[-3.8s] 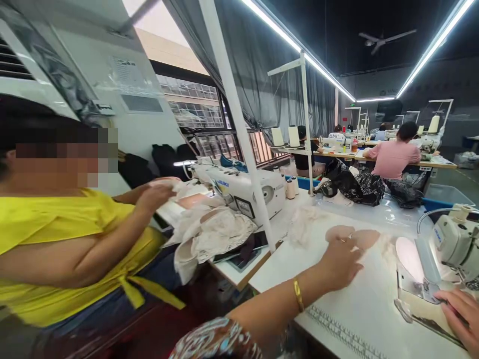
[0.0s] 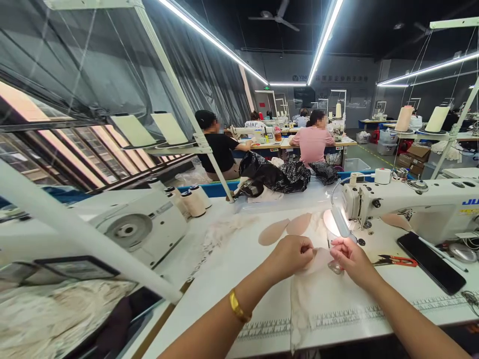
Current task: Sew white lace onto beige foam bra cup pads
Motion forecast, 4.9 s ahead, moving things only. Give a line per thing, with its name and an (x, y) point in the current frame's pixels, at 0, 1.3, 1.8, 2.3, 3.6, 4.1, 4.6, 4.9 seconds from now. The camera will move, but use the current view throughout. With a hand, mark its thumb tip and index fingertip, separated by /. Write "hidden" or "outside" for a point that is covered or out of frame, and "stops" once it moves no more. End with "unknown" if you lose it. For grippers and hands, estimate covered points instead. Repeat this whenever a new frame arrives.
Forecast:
beige foam bra cup pad: (318, 261) (329, 246) (329, 252) (335, 258) (334, 248) (334, 237) (333, 233) (329, 226)
sheer white lace piece: (314, 289) (317, 233) (320, 241) (330, 258) (326, 246) (328, 241) (329, 243) (325, 239)
left hand: (311, 251)/(306, 264) (323, 264)/(324, 270) (326, 257)/(324, 261) (333, 265)/(328, 271) (334, 256)/(335, 262) (338, 246)/(333, 252) (335, 241)/(333, 247) (330, 240)/(332, 244)
right hand: (330, 249)/(330, 249) (346, 255)/(345, 264) (355, 258)/(342, 266) unknown

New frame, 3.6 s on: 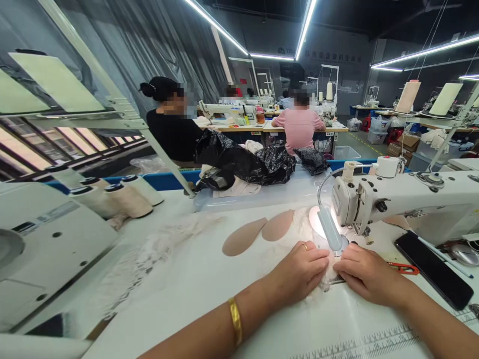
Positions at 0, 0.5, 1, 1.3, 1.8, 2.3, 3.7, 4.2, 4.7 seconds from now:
beige foam bra cup pad: (323, 257) (324, 242) (323, 237) (318, 228) (307, 301) (320, 326) (328, 263) stops
sheer white lace piece: (314, 254) (317, 247) (317, 249) (313, 244) (298, 300) (309, 323) (339, 301) (343, 291) (339, 292)
left hand: (324, 267)/(324, 275) (328, 252)/(323, 261) (325, 247)/(323, 254) (319, 244)/(321, 250) (301, 332)/(316, 319) (297, 296)/(296, 288) (324, 296)/(320, 307) (324, 289)/(320, 295) unknown
right hand: (345, 270)/(339, 278) (348, 258)/(346, 266) (347, 257)/(343, 264) (345, 257)/(338, 261) (322, 316)/(324, 275) (336, 344)/(341, 290) (349, 255)/(341, 268) (354, 254)/(340, 262) (355, 255)/(341, 262)

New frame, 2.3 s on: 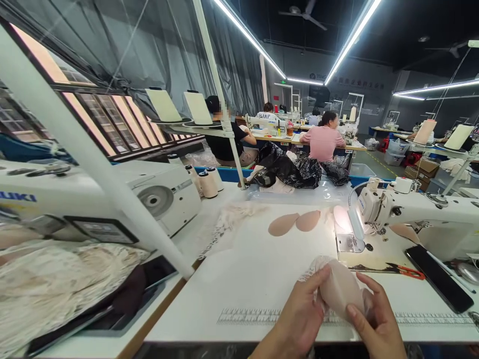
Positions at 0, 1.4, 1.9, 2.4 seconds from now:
beige foam bra cup pad: (341, 289) (347, 252) stops
sheer white lace piece: (333, 286) (354, 280) (357, 275) (353, 279)
left hand: (327, 264)/(325, 260) (343, 273)/(341, 277) (344, 267)/(342, 268) unknown
right hand: (353, 301)/(356, 273) (363, 252)/(356, 260) (367, 253)/(355, 257) (368, 253)/(356, 256)

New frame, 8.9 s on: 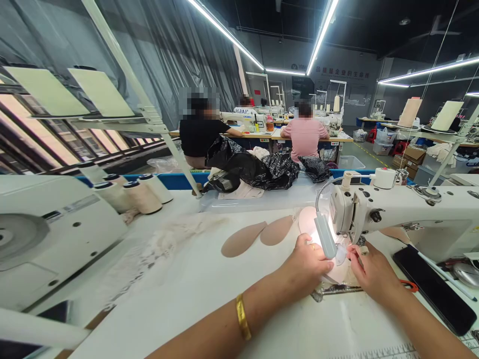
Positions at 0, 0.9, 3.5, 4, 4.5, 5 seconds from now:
beige foam bra cup pad: (314, 229) (313, 227) (311, 259) hidden hidden hidden
sheer white lace piece: (332, 261) (327, 255) (306, 264) outside hidden hidden
left hand: (312, 271)/(324, 273) (321, 270)/(321, 277) (296, 317)/(295, 328) outside (187, 194)/(183, 193) unknown

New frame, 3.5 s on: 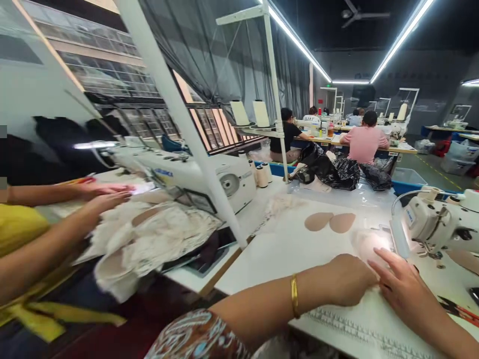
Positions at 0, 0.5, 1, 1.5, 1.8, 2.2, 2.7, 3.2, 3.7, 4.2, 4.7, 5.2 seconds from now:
sheer white lace piece: (367, 251) outside hidden hidden hidden hidden hidden hidden hidden hidden hidden hidden
orange thread snips: (458, 311) (458, 311) (458, 311) (458, 311) (458, 311) (437, 301) (401, 290) (453, 288) stops
sheer white lace piece: hidden hidden hidden (380, 286) (389, 275) (361, 283) (361, 290) (368, 291) (367, 315) (358, 299) (366, 294) (346, 296)
sheer white lace panel: hidden hidden hidden (352, 286) (349, 291) (331, 333) (315, 282) (290, 226) stops
left hand: (358, 287)/(358, 293) outside (297, 177)/(293, 175) (388, 323)/(381, 269) (368, 326)/(367, 331) (379, 312)/(379, 287) (333, 252)/(338, 241) (347, 282)/(356, 280) (369, 304)/(371, 258) (356, 268)/(362, 249) (373, 290)/(349, 279) (349, 247)/(349, 239)
right hand: (385, 277)/(372, 267) outside (336, 321)/(343, 329) (366, 304)/(363, 282) (392, 270)/(376, 275) (439, 302)/(432, 311) (408, 300)/(406, 305) (390, 293)/(378, 277) (379, 295)/(379, 297) (359, 278)/(357, 260) (374, 294)/(377, 286) (376, 277)/(376, 282)

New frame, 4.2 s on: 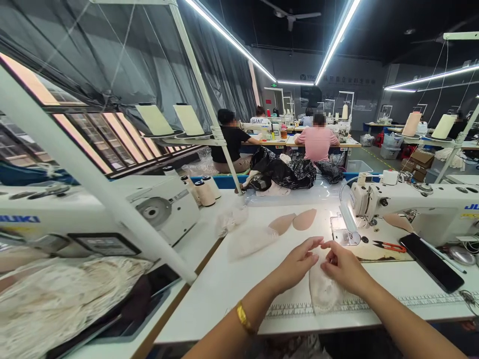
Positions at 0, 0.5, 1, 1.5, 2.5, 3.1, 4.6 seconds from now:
sheer white lace piece: (325, 284) (326, 275) (311, 285) (321, 281) (327, 291) (324, 237) (323, 233)
beige foam bra cup pad: (304, 219) (304, 219) (304, 219) (306, 219) (320, 298) (333, 247) (339, 239)
left hand: (320, 258)/(324, 240) (328, 269)/(311, 269) (313, 242)/(312, 235) (304, 227)/(307, 224) (338, 280)/(335, 256) (328, 264)/(326, 264) (344, 247)/(337, 255)
right hand: (325, 266)/(322, 251) (333, 273)/(337, 265) (333, 259)/(337, 263) (333, 249)/(335, 257) (334, 263)/(339, 269) (350, 249)/(347, 258) (358, 251)/(348, 254)

